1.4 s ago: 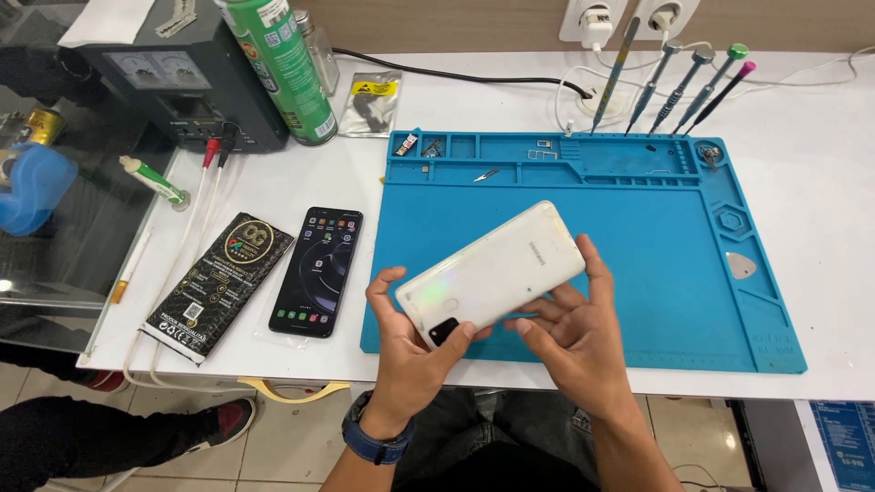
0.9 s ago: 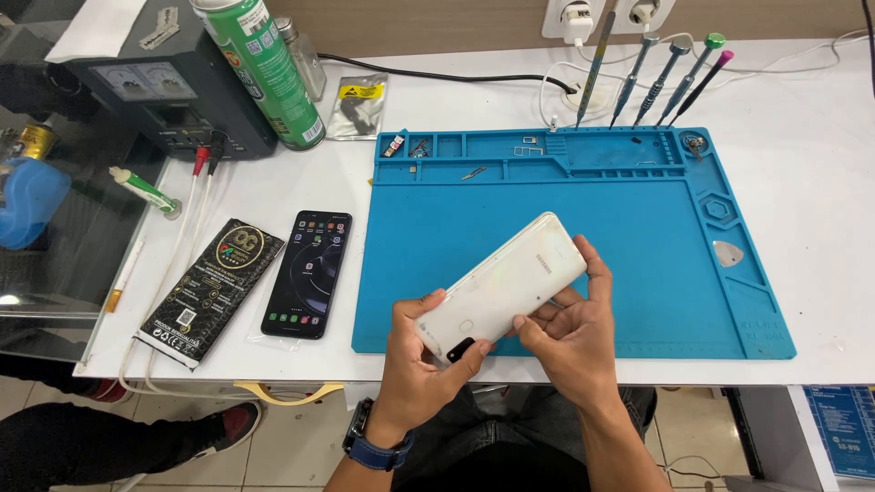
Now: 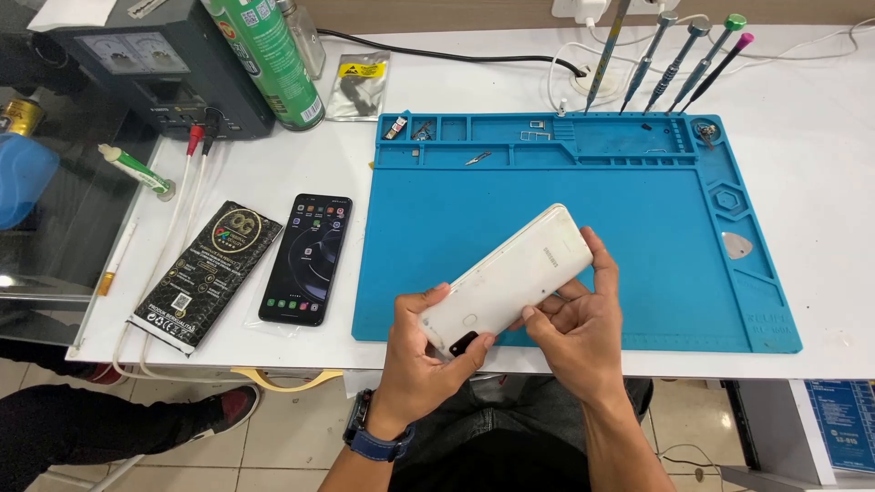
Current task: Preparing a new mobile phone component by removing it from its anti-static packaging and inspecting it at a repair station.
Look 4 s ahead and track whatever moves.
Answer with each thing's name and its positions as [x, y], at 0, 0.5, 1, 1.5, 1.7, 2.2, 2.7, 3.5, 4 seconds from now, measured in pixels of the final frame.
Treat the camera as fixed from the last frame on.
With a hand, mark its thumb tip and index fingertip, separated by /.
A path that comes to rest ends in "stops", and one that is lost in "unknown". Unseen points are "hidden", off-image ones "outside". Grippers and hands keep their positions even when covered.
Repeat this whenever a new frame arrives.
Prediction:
left hand: [485, 345]/[442, 294] [485, 346]/[443, 295] [485, 347]/[444, 299] [484, 347]/[446, 298] [482, 347]/[442, 295] [483, 346]/[442, 296] [485, 340]/[440, 301] [489, 340]/[449, 312] [483, 338]/[433, 290]
right hand: [528, 307]/[586, 231] [532, 308]/[588, 231] [534, 308]/[586, 230] [532, 307]/[585, 231] [537, 309]/[587, 232] [528, 307]/[593, 229] [514, 292]/[568, 243] [526, 291]/[548, 267] [535, 294]/[552, 276]

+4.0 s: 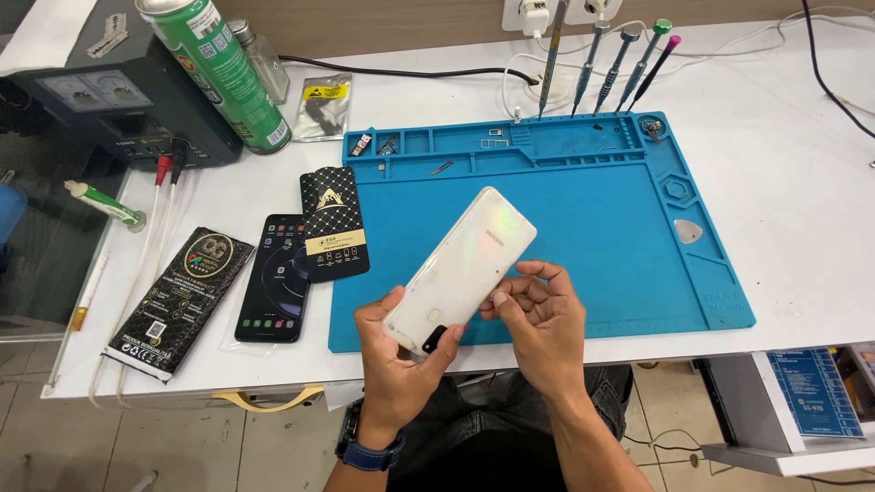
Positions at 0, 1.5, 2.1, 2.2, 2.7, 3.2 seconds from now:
white Samsung smartphone: [461, 272] [464, 281] [483, 208] [481, 205] [478, 208] [478, 214]
left hand: [455, 338]/[403, 296] [483, 350]/[456, 253] [452, 257]/[478, 164] [452, 251]/[477, 162] [451, 248]/[469, 170] [457, 252]/[475, 176]
right hand: [501, 292]/[516, 273] [504, 304]/[506, 274] [541, 166]/[545, 168] [531, 159]/[538, 169] [532, 168]/[518, 177] [533, 197]/[528, 200]

